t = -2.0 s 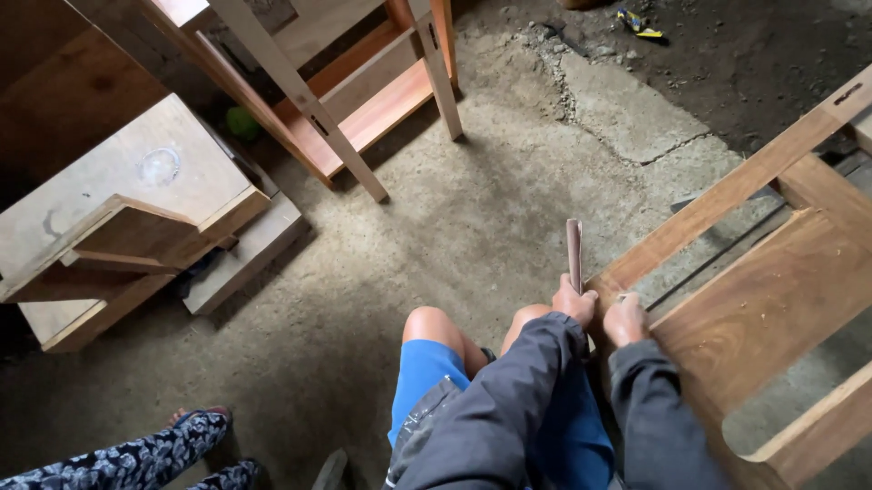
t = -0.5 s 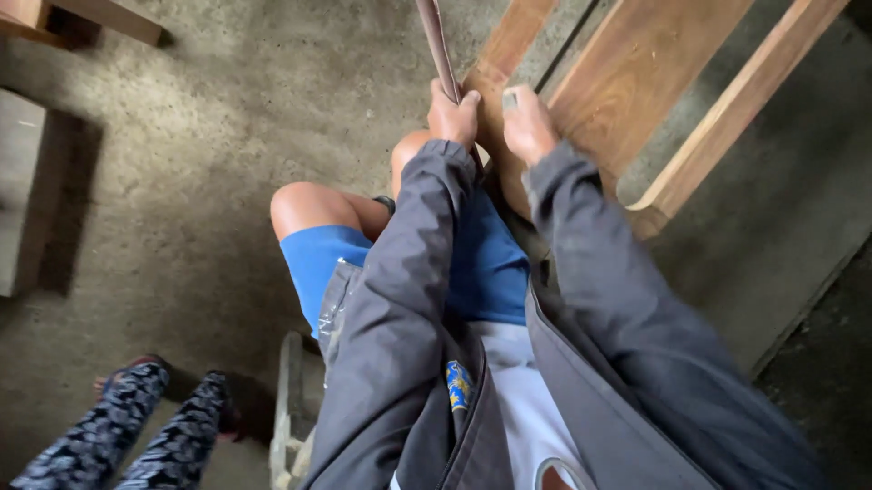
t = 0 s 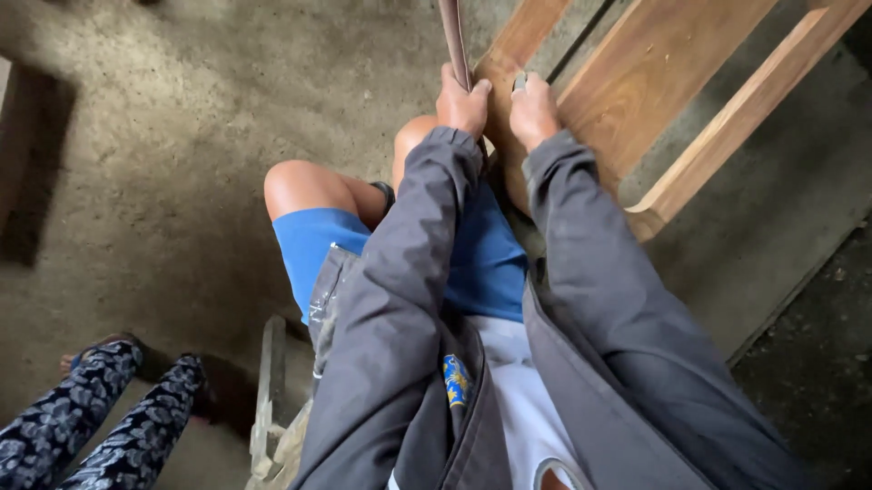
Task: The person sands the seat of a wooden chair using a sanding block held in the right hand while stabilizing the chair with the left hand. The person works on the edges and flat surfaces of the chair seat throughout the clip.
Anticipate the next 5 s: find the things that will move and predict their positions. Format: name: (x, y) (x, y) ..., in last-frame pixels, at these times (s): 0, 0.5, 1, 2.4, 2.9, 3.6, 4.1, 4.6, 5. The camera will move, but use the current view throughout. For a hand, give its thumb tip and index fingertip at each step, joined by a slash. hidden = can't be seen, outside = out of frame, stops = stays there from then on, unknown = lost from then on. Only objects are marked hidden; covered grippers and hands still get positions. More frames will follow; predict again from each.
small folded sandpaper piece: (519, 83) (534, 111) (513, 87) (519, 89) (519, 91) (513, 62) (519, 83) stops
long rolled brown sandpaper sheet: (455, 48) (458, 54) (440, 39) (442, 42) (442, 38) stops
left hand: (484, 79)/(468, 76) (486, 80)/(471, 75) (472, 58)/(456, 55) (475, 56)/(458, 59) (475, 57)/(460, 60) (476, 57)/(461, 57) (477, 58)/(462, 60) (475, 54)/(462, 60) (474, 51)/(461, 62)
right hand: (522, 83)/(521, 92) (553, 109)/(546, 113) (515, 99)/(515, 93) (541, 96)/(534, 106) (538, 96)/(530, 107) (511, 70)/(512, 84) (532, 100)/(526, 107) (517, 87)/(515, 95) (519, 80)/(511, 87)

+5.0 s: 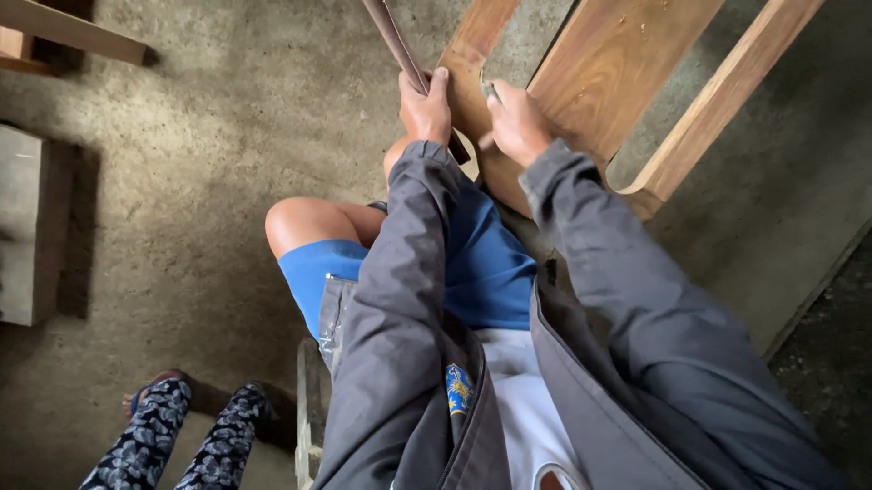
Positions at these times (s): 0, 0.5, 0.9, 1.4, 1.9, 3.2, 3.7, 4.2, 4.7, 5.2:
small folded sandpaper piece: (490, 91) (486, 71) (480, 69) (483, 71) (481, 83) (476, 63) (473, 82) (480, 92) (483, 99) (495, 97)
right hand: (489, 94)/(483, 101) (478, 76)/(479, 77) (475, 70)/(474, 82) (477, 74)/(474, 90) (478, 102)/(479, 99) (471, 74)/(464, 79) (472, 87)/(471, 104) (478, 92)/(492, 107) (496, 104)/(505, 116) (515, 100)/(515, 111)

